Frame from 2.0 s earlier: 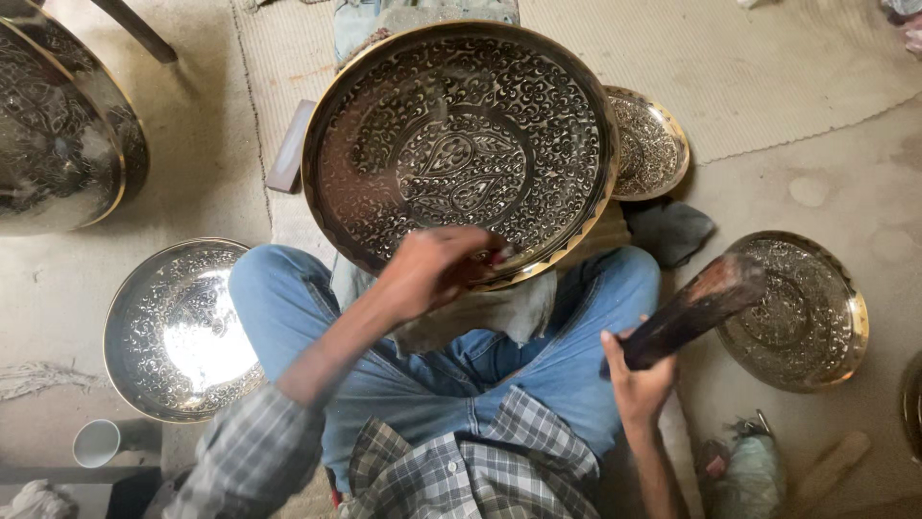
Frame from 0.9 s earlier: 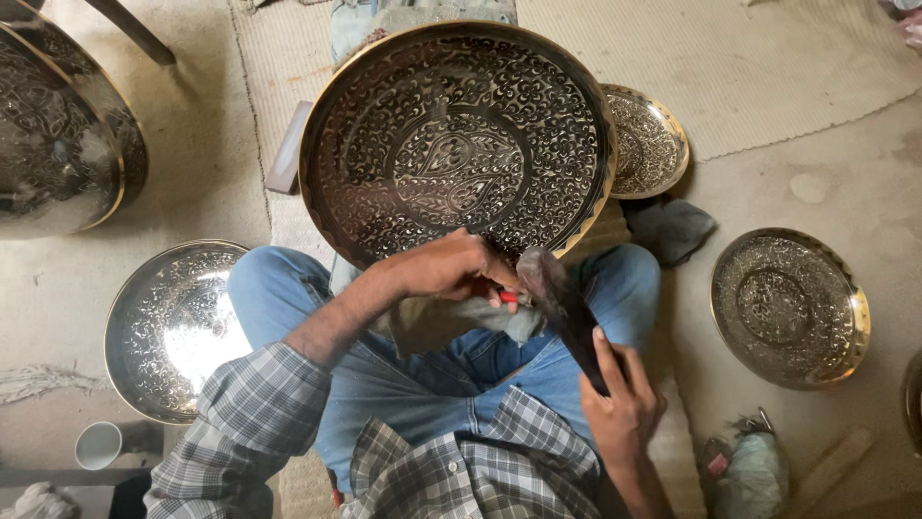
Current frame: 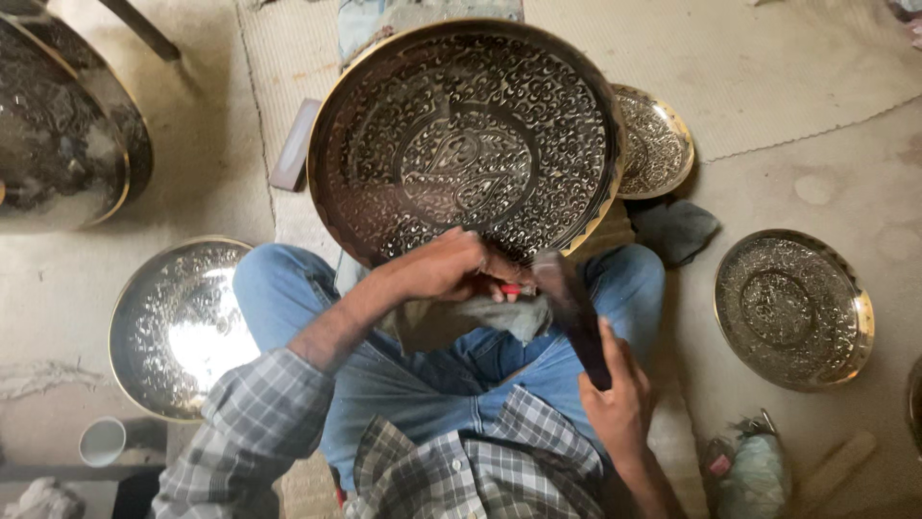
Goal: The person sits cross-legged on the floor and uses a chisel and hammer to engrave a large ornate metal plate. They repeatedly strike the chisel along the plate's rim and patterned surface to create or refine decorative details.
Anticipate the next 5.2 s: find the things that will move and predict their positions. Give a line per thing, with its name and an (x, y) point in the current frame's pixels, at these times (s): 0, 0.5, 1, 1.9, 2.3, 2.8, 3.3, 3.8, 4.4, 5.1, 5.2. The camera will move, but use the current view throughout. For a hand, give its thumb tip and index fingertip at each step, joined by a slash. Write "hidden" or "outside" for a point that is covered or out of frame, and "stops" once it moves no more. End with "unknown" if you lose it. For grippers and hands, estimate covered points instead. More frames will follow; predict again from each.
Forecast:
dark wooden mallet stick: (575, 317) (607, 305) (612, 282) (646, 299) (678, 327) (695, 350) (625, 321) (590, 312) (619, 287) (572, 272) (613, 263)
small red-handled chisel: (510, 290) (510, 279) (505, 272) (527, 267) (534, 282) (531, 290) (528, 288) (522, 283) (520, 270) (513, 263) (512, 263)
left hand: (482, 293)/(535, 279) (481, 290)/(529, 263) (471, 285)/(521, 251) (515, 280)/(543, 249) (502, 284)/(558, 266) (508, 288)/(553, 278) (502, 289)/(549, 276) (485, 286)/(544, 269) (498, 279)/(535, 248) (490, 275)/(527, 238) (480, 276)/(524, 239)
right hand: (589, 370)/(609, 320) (588, 365)/(626, 304) (586, 346)/(619, 284) (599, 347)/(650, 307) (621, 359)/(690, 330) (628, 361)/(680, 339) (614, 363)/(648, 320) (602, 366)/(628, 306) (614, 338)/(640, 288) (602, 326)/(614, 259) (598, 323)/(628, 251)

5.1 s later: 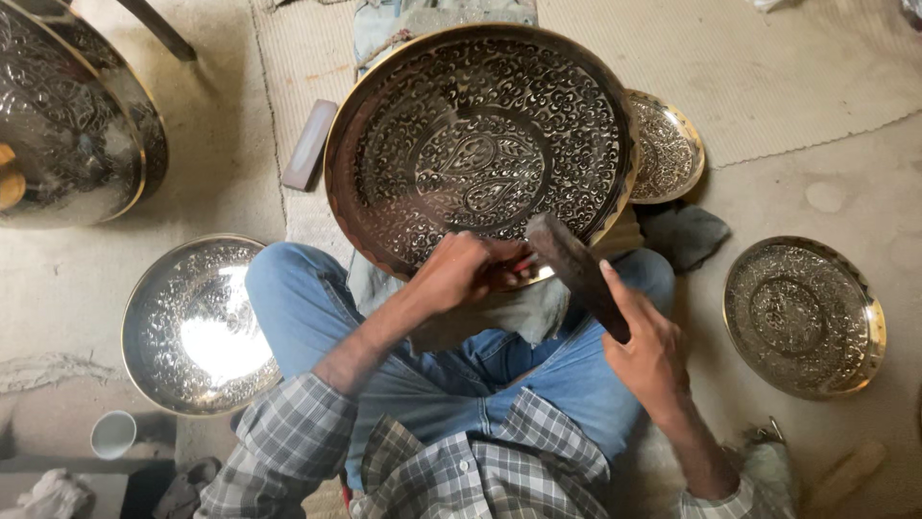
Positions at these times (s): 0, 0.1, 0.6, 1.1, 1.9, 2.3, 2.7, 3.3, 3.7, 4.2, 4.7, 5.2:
dark wooden mallet stick: (579, 275) (621, 268) (612, 287) (683, 332) (655, 325) (623, 315) (624, 302) (602, 273) (614, 261) (587, 265) (643, 305) (693, 318)
small red-handled chisel: (520, 265) (519, 265) (516, 255) (551, 280) (543, 289) (541, 285) (539, 276) (536, 264) (531, 260) (527, 260) (567, 273) (560, 278)
left hand: (497, 277)/(535, 241) (487, 278)/(531, 242) (499, 276)/(524, 240) (539, 289)/(569, 261) (513, 284)/(566, 278) (508, 286)/(565, 273) (512, 284)/(560, 261) (521, 275)/(542, 239) (512, 274)/(536, 237) (499, 278)/(529, 239) (557, 281)/(583, 252) (548, 283)/(583, 262)
right hand: (608, 331)/(622, 264) (604, 327)/(636, 256) (604, 335)/(631, 284) (620, 360)/(659, 342) (630, 365)/(669, 321) (628, 361)/(653, 311) (625, 349)/(654, 288) (631, 320)/(653, 252) (630, 317)/(652, 244) (628, 318)/(632, 248) (651, 356)/(676, 304) (664, 356)/(701, 325)

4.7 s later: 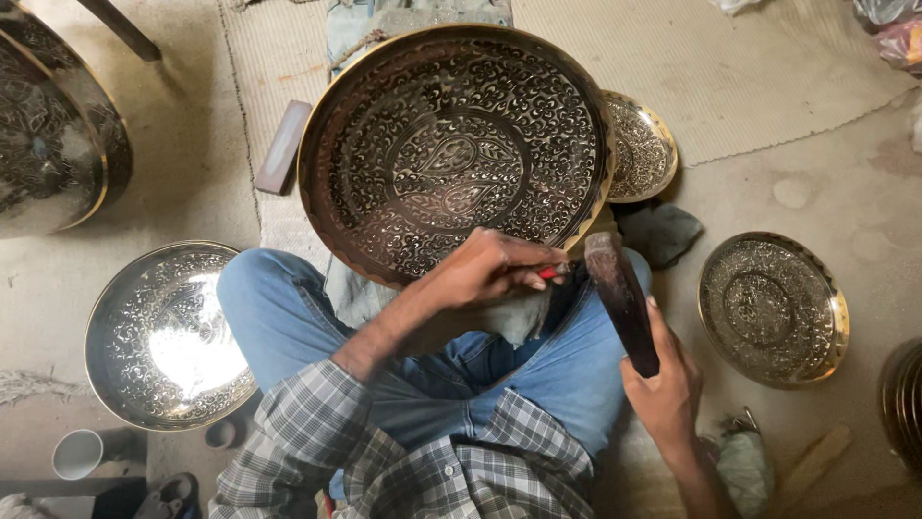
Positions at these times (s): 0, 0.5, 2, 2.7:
dark wooden mallet stick: (622, 303) (670, 314) (626, 289) (632, 238)
small red-handled chisel: (547, 272) (542, 278) (535, 272) (527, 259)
left hand: (538, 281)/(564, 251) (529, 284)/(563, 262) (518, 282)/(552, 255) (523, 274)/(537, 240)
right hand: (631, 352)/(654, 300) (643, 352)/(679, 320) (633, 342)/(655, 278) (629, 306)/(642, 231)

